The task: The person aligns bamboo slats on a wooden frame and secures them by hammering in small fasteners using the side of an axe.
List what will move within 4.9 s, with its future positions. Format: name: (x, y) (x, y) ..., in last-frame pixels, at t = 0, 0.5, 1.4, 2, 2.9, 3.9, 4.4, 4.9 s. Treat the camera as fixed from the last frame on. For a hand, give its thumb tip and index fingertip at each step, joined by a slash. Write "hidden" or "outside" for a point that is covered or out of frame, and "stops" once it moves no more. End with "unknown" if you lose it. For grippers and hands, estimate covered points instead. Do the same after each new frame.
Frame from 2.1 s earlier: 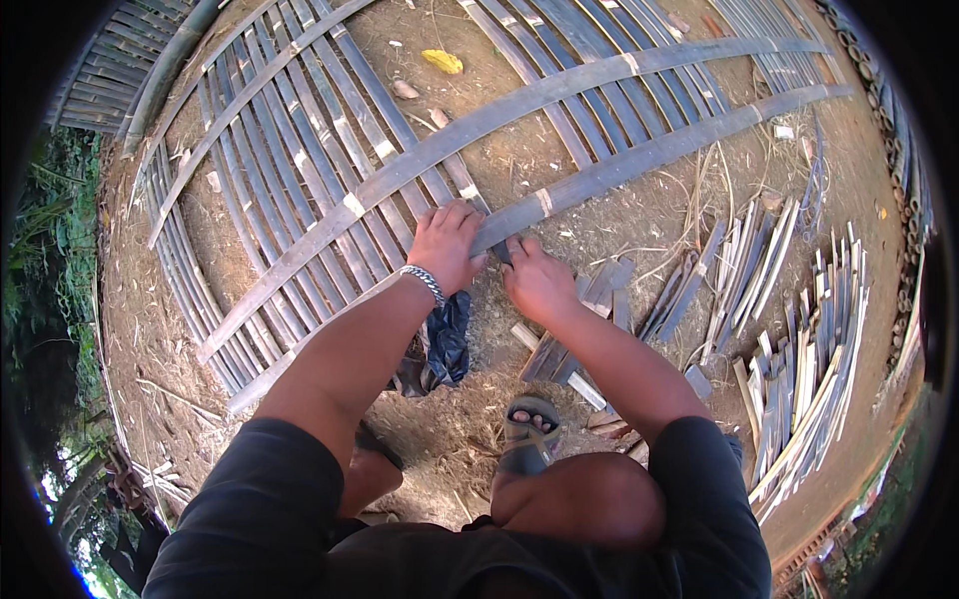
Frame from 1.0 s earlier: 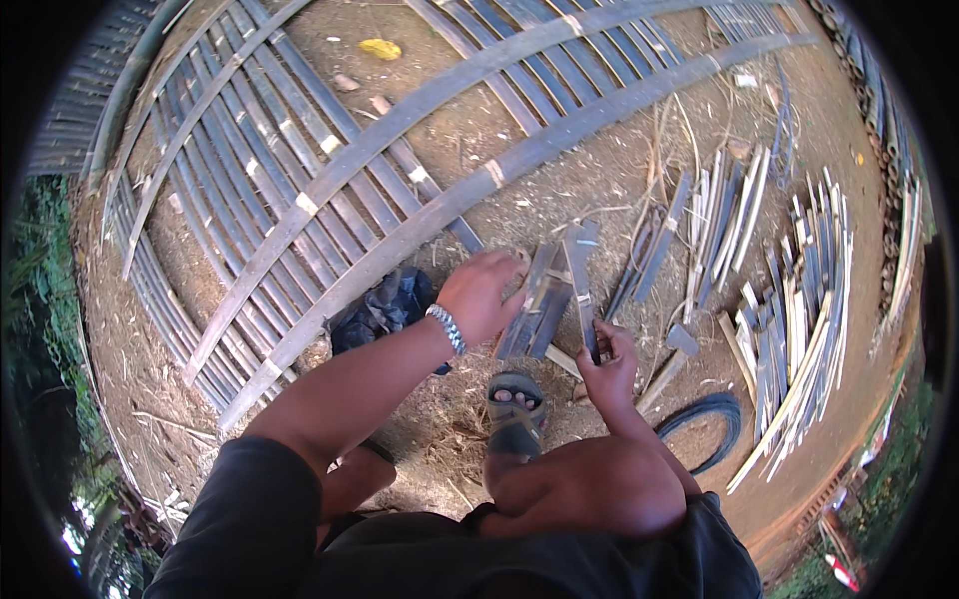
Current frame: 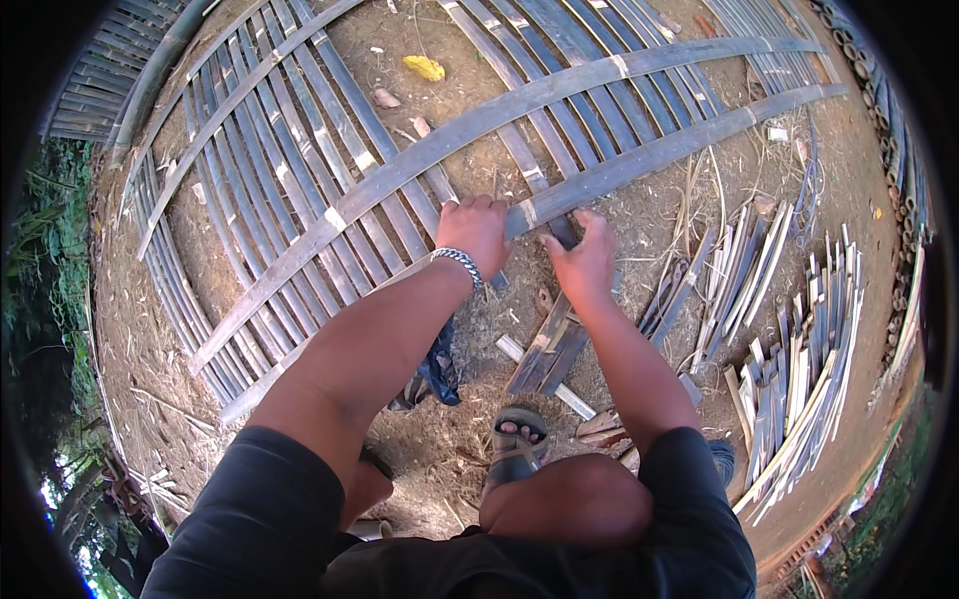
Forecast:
short dark bamboo slat: (535, 178) (534, 158) stops
pale flat bamboo strip: (545, 377) (545, 377) (545, 377) (545, 377) (545, 377) (546, 377) (546, 377) (512, 352)
short bamboo slat with pale band: (541, 341) (541, 341) (541, 341) (541, 341) (541, 341) (541, 341) (541, 341) (529, 360)
short flat gray bamboo slat: (565, 356) (565, 356) (565, 356) (565, 356) (565, 356) (584, 330) (594, 340) (608, 342)
long gray bamboo rail: (453, 136) (453, 136) (501, 113) (500, 113) (451, 140) stops
left hand: (503, 243)/(499, 213) (505, 246)/(501, 213) (502, 127)/(497, 95) (502, 126)/(497, 95) (427, 170)/(418, 137) (533, 363)/(529, 342) (511, 364)/(515, 342) (496, 356)/(507, 337)
right hand: (557, 238)/(581, 217) (563, 230)/(585, 210) (563, 236)/(582, 218) (560, 235)/(579, 220) (491, 289)/(498, 263) (555, 369)/(571, 361) (574, 377)/(580, 371) (547, 350)/(532, 331)

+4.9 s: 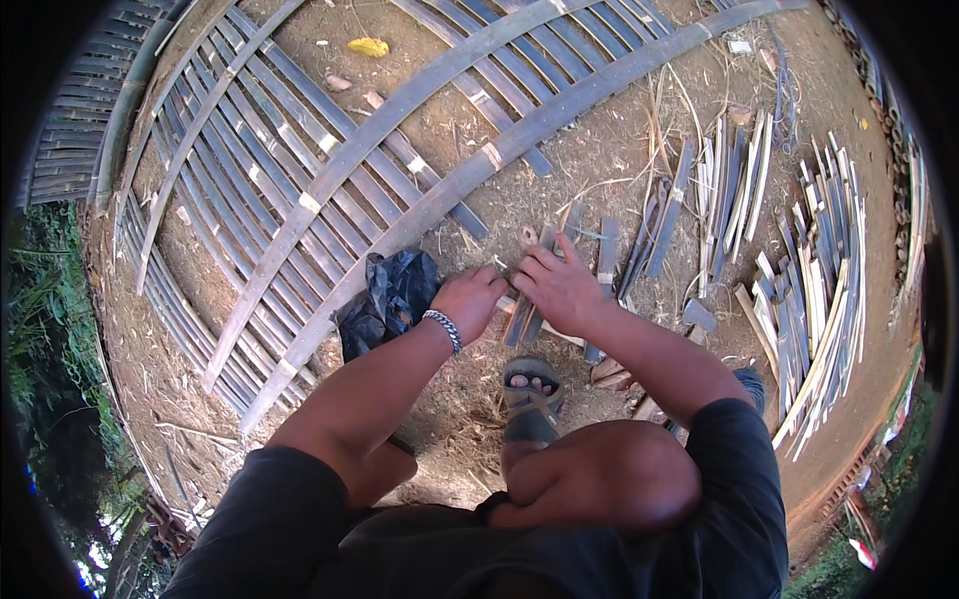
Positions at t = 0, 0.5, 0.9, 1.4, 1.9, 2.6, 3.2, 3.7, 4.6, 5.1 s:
pale flat bamboo strip: (506, 304) (504, 342) (484, 292) (509, 232) (505, 226) (505, 215) (516, 213) (515, 217) (508, 195) (503, 201)
short bamboo slat with pale band: (523, 307) (603, 299) hidden hidden hidden hidden hidden hidden hidden hidden
short narrow dark bamboo slat: (551, 279) (611, 293) hidden hidden hidden hidden hidden hidden hidden hidden
left hand: (492, 311)/(500, 291) (457, 349)/(450, 337) (433, 323)/(433, 322) (470, 265)/(456, 260) (474, 261)/(464, 249) (478, 250)/(467, 239) (473, 267)/(463, 251) (479, 270)/(470, 258) (467, 245)/(458, 234) (466, 256)/(451, 235)
right hand: (542, 296)/(523, 279) (598, 326)/(581, 311) (528, 222)/(528, 202) (554, 185)/(563, 158) (544, 179)/(555, 162) (543, 180)/(557, 162) (471, 233)/(486, 214) (469, 230)/(488, 214) (470, 225)/(488, 211) (489, 248)/(501, 221)

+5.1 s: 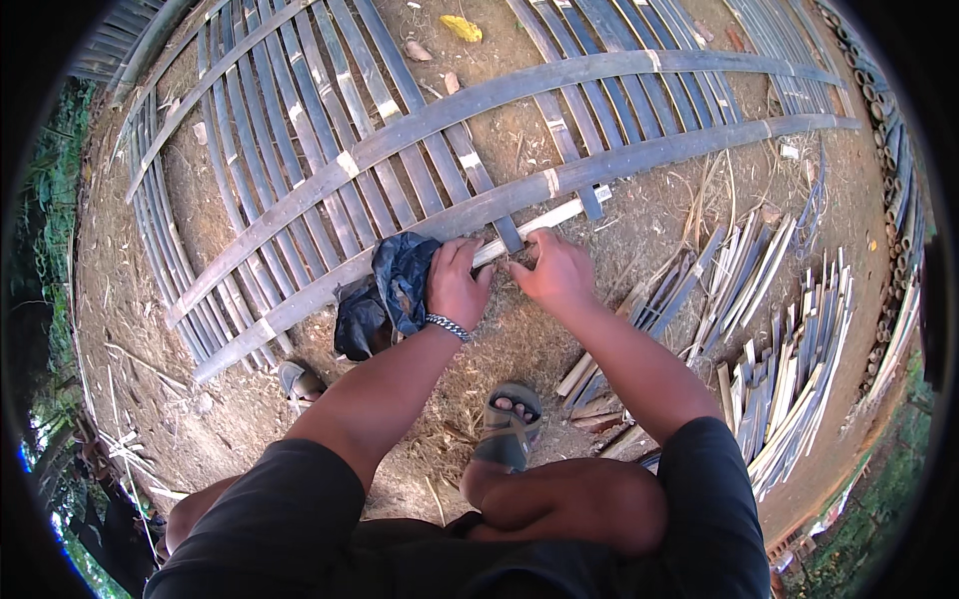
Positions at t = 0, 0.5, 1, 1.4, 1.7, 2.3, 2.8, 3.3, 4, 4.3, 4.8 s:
right hand: (513, 266)/(532, 243) (512, 261)/(526, 245) (515, 260)/(531, 242) (584, 216)/(612, 204) (583, 214)/(602, 212) stops

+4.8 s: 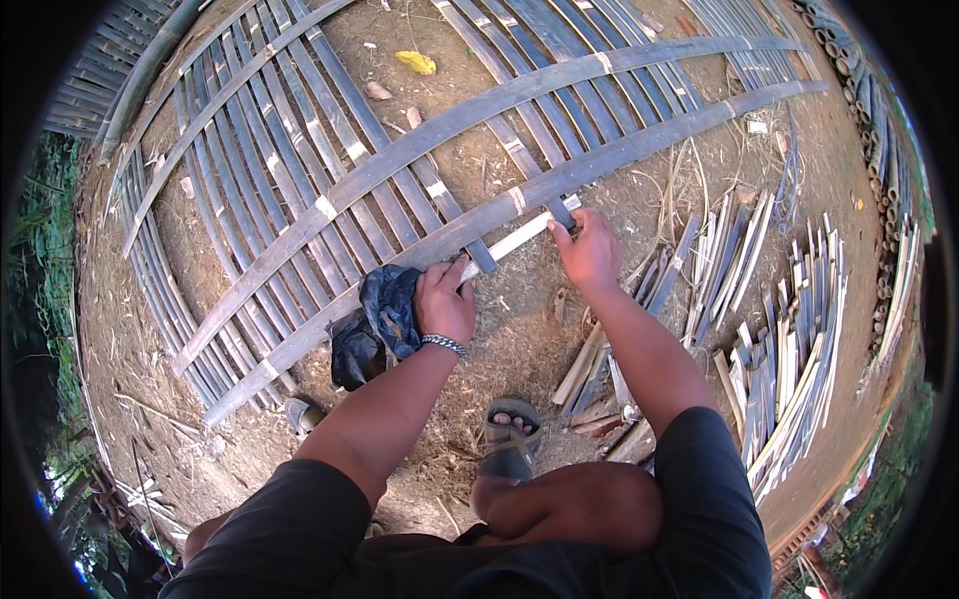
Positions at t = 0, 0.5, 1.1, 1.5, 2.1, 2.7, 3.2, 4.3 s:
left hand: (469, 285)/(463, 260) (480, 268)/(454, 235) (477, 211)/(428, 189) (465, 218)/(439, 189) (468, 228)/(450, 200) (472, 228)/(443, 198) (488, 225)/(445, 195) (448, 213)/(423, 188)
right hand: (555, 226)/(576, 220) (534, 295)/(555, 277) (521, 315)/(536, 295) (454, 170)/(462, 165) (454, 160)/(461, 160) (715, 215)/(725, 216) (599, 247)/(610, 237) (455, 201)/(456, 181)

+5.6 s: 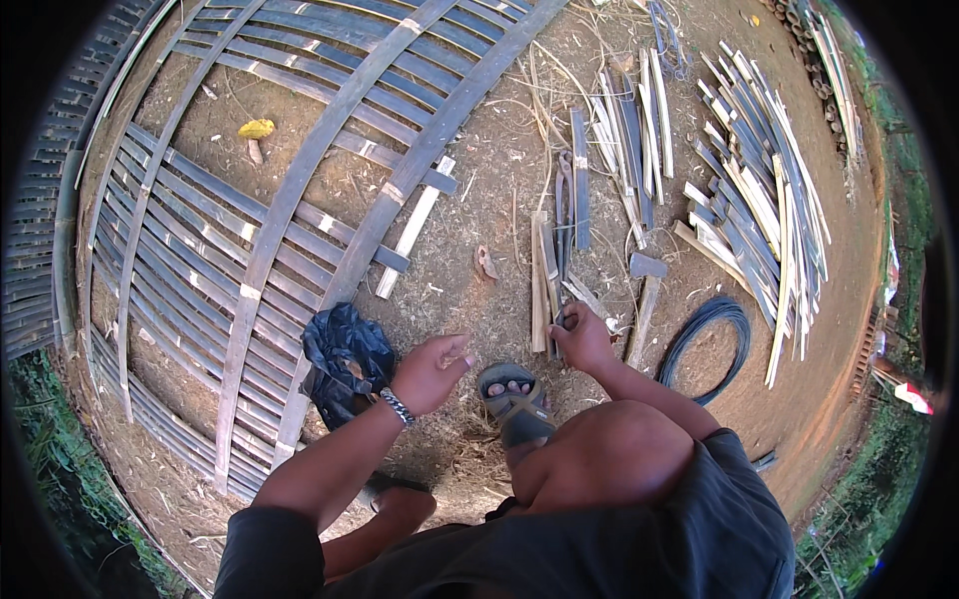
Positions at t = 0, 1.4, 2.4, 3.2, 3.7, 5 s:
short bamboo slat with pale band: (551, 277) (548, 284) (576, 276) (457, 303) (450, 304) (399, 262)
short flat gray bamboo slat: (538, 285) (538, 285) (538, 285) (535, 282) (537, 282) (424, 260)
left hand: (470, 360)/(464, 338) (477, 373)/(468, 356) (483, 363)/(475, 347) (470, 319)/(467, 300) (460, 322)/(458, 303) (437, 263)/(447, 258)
right hand: (550, 329)/(565, 317) (541, 330)/(560, 313) (567, 310)/(575, 303) (529, 307)/(547, 280) (537, 314)/(535, 295) (485, 306)/(478, 287)

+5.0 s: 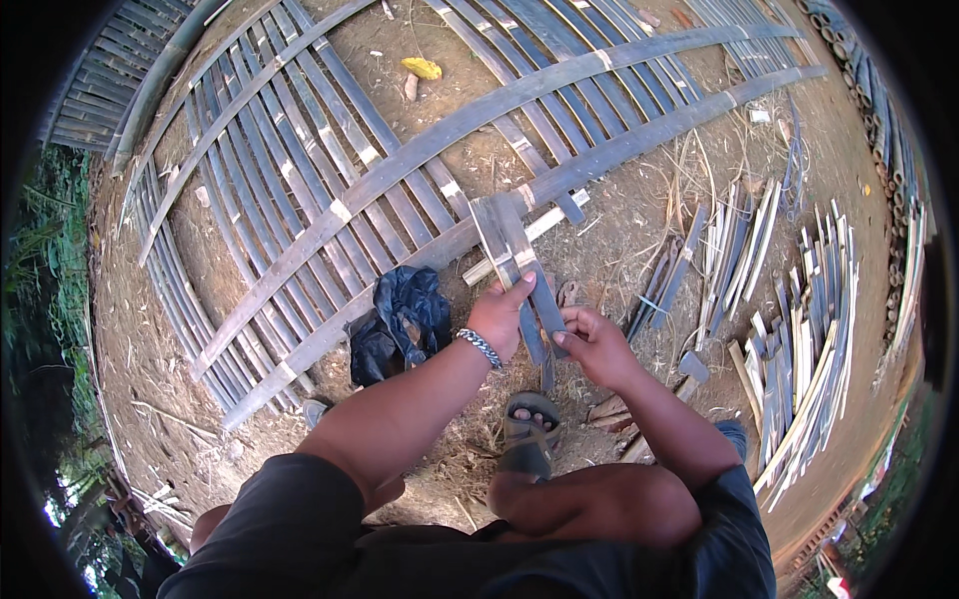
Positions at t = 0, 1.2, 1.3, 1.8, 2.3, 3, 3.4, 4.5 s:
short bamboo slat with pale band: (499, 259) (498, 287) (502, 290) (501, 303) (582, 289) (539, 267) (548, 282) (532, 217)
short flat gray bamboo slat: (530, 270) (557, 268) (555, 255) (557, 273) (607, 271) (566, 301) (568, 277) (509, 203)
left hand: (534, 278)/(541, 278) (519, 290)/(526, 283) (521, 295)/(527, 287) (517, 311)/(525, 304) (595, 331)/(590, 320) (561, 289)/(552, 301) (554, 317)/(553, 311) (547, 246)/(524, 230)
right hand: (554, 336)/(554, 317) (582, 318)/(576, 303) (578, 300)/(572, 286) (597, 316)/(589, 302) (604, 249)/(610, 247) (605, 365)/(595, 361) (602, 330)/(592, 327) (550, 282)/(567, 265)

